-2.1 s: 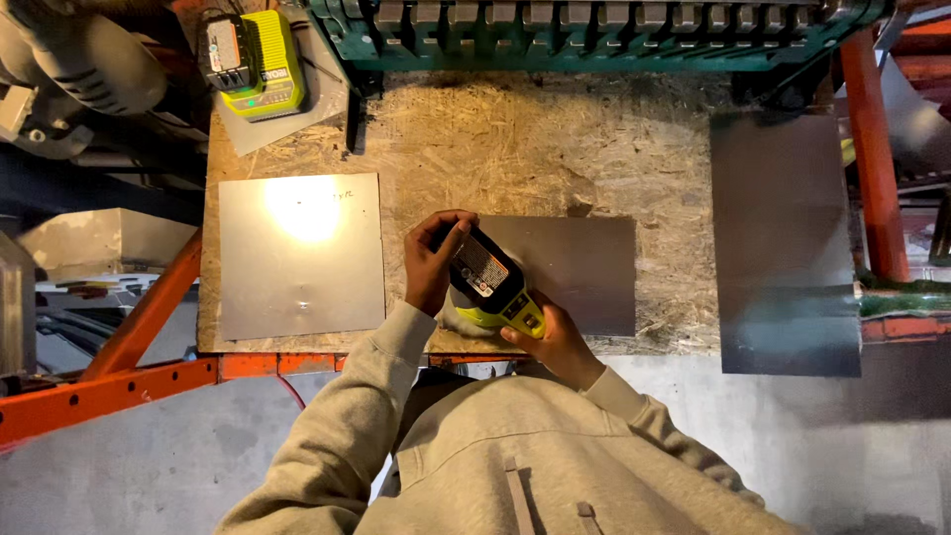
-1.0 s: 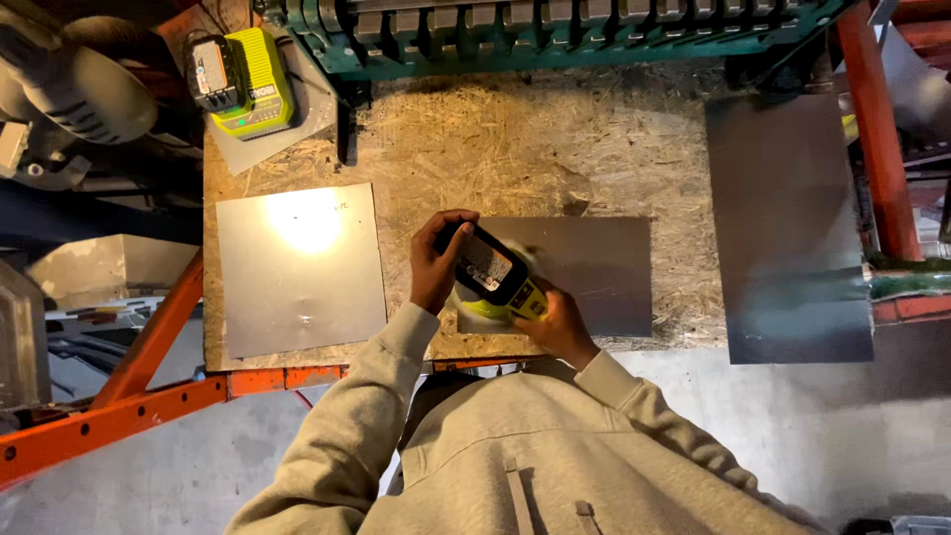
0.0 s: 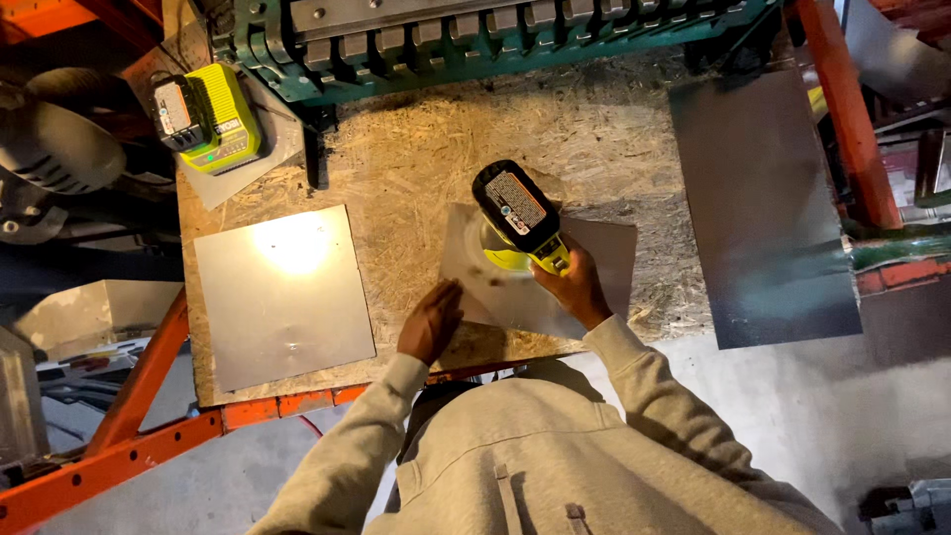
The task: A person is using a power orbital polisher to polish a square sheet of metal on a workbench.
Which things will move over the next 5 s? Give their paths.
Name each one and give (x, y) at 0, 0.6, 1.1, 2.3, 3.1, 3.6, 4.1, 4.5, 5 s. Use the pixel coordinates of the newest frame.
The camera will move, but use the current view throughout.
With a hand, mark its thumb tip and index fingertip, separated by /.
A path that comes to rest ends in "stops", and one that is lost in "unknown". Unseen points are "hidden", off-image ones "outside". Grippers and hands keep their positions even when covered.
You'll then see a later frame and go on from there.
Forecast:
yellow-green cordless orbital polisher: (516, 221) (511, 268) (545, 323) (612, 270) (634, 222) (627, 210) (620, 283) (628, 223) (565, 200)
left hand: (462, 313)/(463, 293) (473, 337)/(469, 316) (474, 337)/(466, 312) (478, 332)/(467, 312) (477, 335)/(470, 315) (482, 330)/(472, 308) stops
right hand: (533, 269)/(541, 254) (526, 315)/(539, 300) (559, 383)/(579, 354) (612, 319)/(632, 307) (631, 258)/(648, 257) (614, 253)/(635, 244) (618, 337)/(637, 321) (613, 268)/(630, 260) (555, 243)/(577, 230)

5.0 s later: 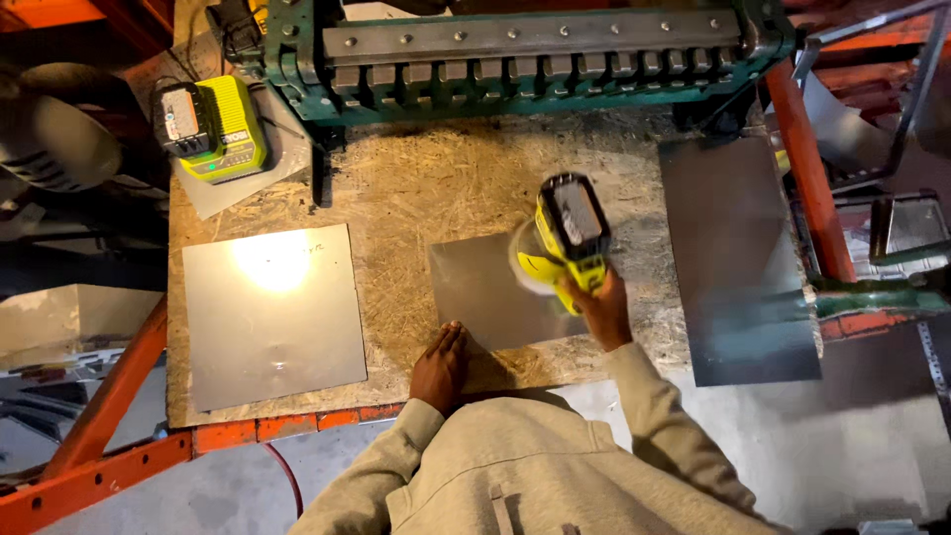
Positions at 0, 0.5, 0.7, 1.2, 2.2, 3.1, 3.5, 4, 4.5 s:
yellow-green cordless orbital polisher: (565, 238) (556, 310) (544, 297) (502, 240) (478, 241) (463, 303) (474, 243) (485, 240) (500, 293)
left hand: (468, 356)/(464, 331) (456, 352)/(456, 334) (453, 350)/(458, 339) (447, 342)/(437, 313) (438, 346)/(433, 314) (408, 343)/(394, 310) (422, 341)/(429, 322) (423, 345)/(427, 324) (427, 347)/(424, 322)
right hand: (554, 278)/(574, 266) (559, 363)/(576, 342) (552, 345)/(569, 323) (509, 289)/(525, 272) (486, 282)/(504, 263) (474, 349)/(492, 321) (484, 284)/(509, 265) (481, 291)/(498, 263) (506, 345)/(522, 315)

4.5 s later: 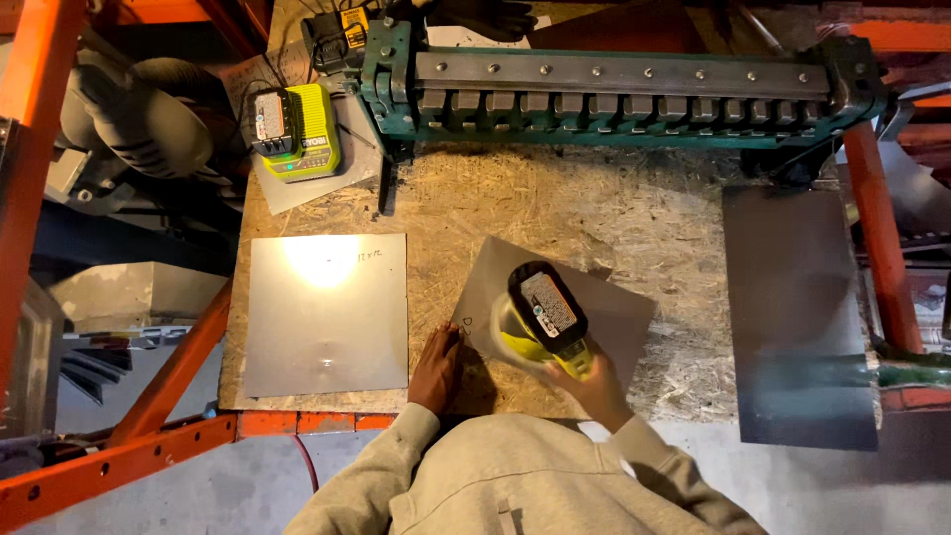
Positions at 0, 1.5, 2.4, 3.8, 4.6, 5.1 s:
yellow-green cordless orbital polisher: (542, 317) (587, 281) (628, 346) (676, 297) (644, 328) (602, 275)
small dark gray metal sheet: (551, 322) (549, 339) (541, 332) (549, 311) (536, 314) (533, 304)
left hand: (462, 360)/(462, 335) (486, 361)/(479, 326) (498, 376)/(472, 331) (500, 379)/(481, 335) (487, 365)/(470, 328) (484, 365)/(473, 327)
right hand: (544, 369)/(562, 341) (581, 329)/(596, 311) (615, 396)/(633, 388) (656, 329)/(672, 330) (632, 381)/(651, 366) (598, 321)/(615, 309)

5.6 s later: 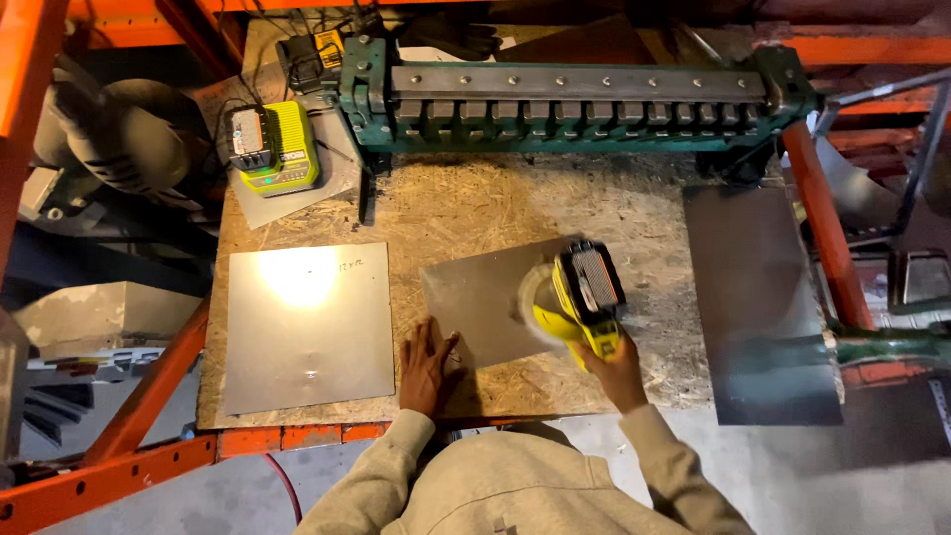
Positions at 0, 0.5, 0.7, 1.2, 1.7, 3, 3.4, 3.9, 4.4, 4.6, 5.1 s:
yellow-green cordless orbital polisher: (580, 297) (557, 283) (531, 256) (528, 308) (515, 262) (506, 257) (495, 266) (494, 328) (540, 271) (547, 275) (530, 328)
small dark gray metal sheet: (514, 303) (510, 303) (517, 297) (520, 304) (520, 298) (505, 299) (506, 301) (503, 314) (504, 314) (503, 312) (500, 326)
left hand: (464, 370)/(455, 331) (458, 375)/(458, 336) (457, 374)/(460, 337) (427, 352)/(431, 317) (420, 343)/(434, 310) (431, 352)/(433, 339) (431, 346)/(432, 334) (424, 346)/(419, 320) (444, 345)/(426, 331) (449, 350)/(425, 329) (447, 350)/(419, 327)
right hand: (574, 345)/(592, 327) (555, 327)/(568, 314) (528, 300)/(544, 282) (526, 363)/(540, 334) (511, 311)/(526, 285) (499, 303)/(514, 281) (489, 318)/(512, 289) (506, 372)/(507, 341) (537, 318)/(553, 292) (545, 328)/(558, 305) (546, 379)/(559, 345)

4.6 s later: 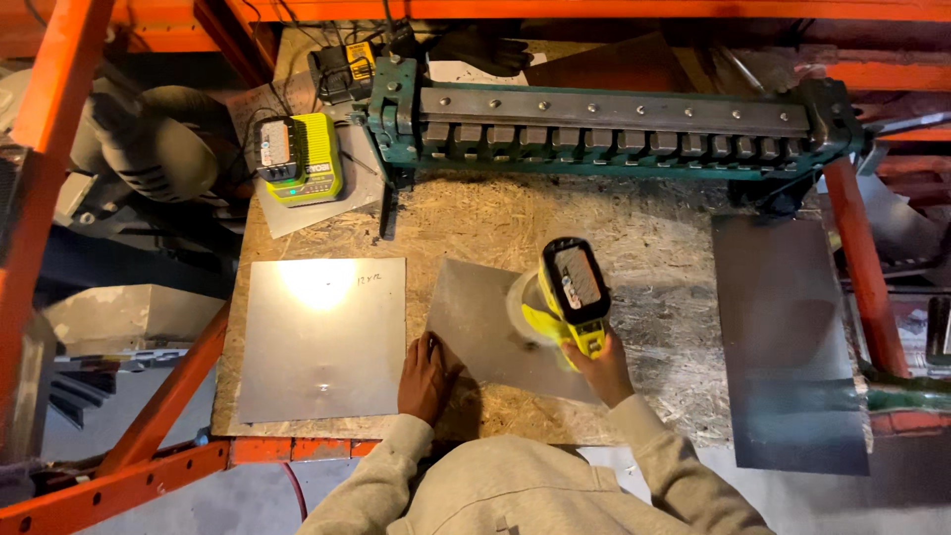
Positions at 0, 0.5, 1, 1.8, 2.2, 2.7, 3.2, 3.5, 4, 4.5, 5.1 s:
yellow-green cordless orbital polisher: (566, 296) (546, 349) (551, 381) (631, 372) (622, 393) (627, 319) (604, 365) (598, 336) (562, 310) (570, 310) (539, 343)
small dark gray metal sheet: (519, 330) (515, 344) (520, 351) (519, 346) (522, 347) (530, 336) (524, 328) (526, 327) (532, 325) (535, 334) (538, 337)
left hand: (462, 365)/(439, 342) (460, 365)/(433, 339) (465, 365)/(440, 339) (480, 382)/(437, 344) (483, 383)/(439, 346) (483, 381)/(451, 343) (470, 368)/(450, 342) (472, 366)/(457, 342) (467, 368)/(464, 345) (461, 370)/(466, 355) (463, 375)/(466, 350)
right hand: (561, 350)/(576, 326) (559, 403)/(575, 369) (571, 427)/(569, 389) (631, 427)/(640, 408) (627, 449)/(632, 436) (621, 369)/(628, 349) (606, 421)/(624, 397) (604, 383)/(612, 365) (563, 359)/(574, 331) (563, 356)/(581, 328) (547, 400)/(555, 363)

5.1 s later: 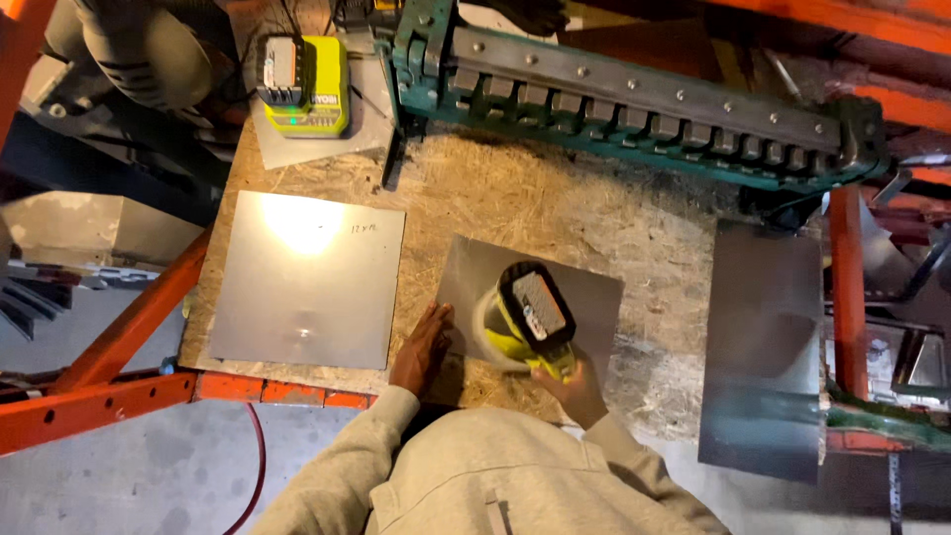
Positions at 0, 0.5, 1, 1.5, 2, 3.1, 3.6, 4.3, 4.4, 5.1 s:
yellow-green cordless orbital polisher: (529, 318) (511, 271) (507, 300) (486, 284) (460, 285) (488, 272) (507, 309) (532, 302) (521, 321) (544, 303)
small dark gray metal sheet: (528, 312) (527, 311) (520, 300) (511, 308) (504, 304) (504, 304) (503, 315) (495, 316) (493, 316) (498, 344)
left hand: (447, 339)/(453, 315) (438, 342)/(444, 313) (427, 352)/(430, 316) (410, 339)/(409, 316) (398, 344)/(395, 329) (417, 348)/(424, 328) (423, 347)/(420, 318) (434, 346)/(425, 312) (433, 345)/(424, 311) (464, 371)/(432, 316)
right hand: (528, 375)/(541, 340) (504, 322)/(520, 298) (504, 355)/(518, 327) (495, 339)/(503, 308) (474, 344)/(485, 316) (480, 325)/(496, 300) (510, 362)/(526, 335) (529, 350)/(544, 326) (530, 363)/(535, 346) (544, 357)/(555, 327)

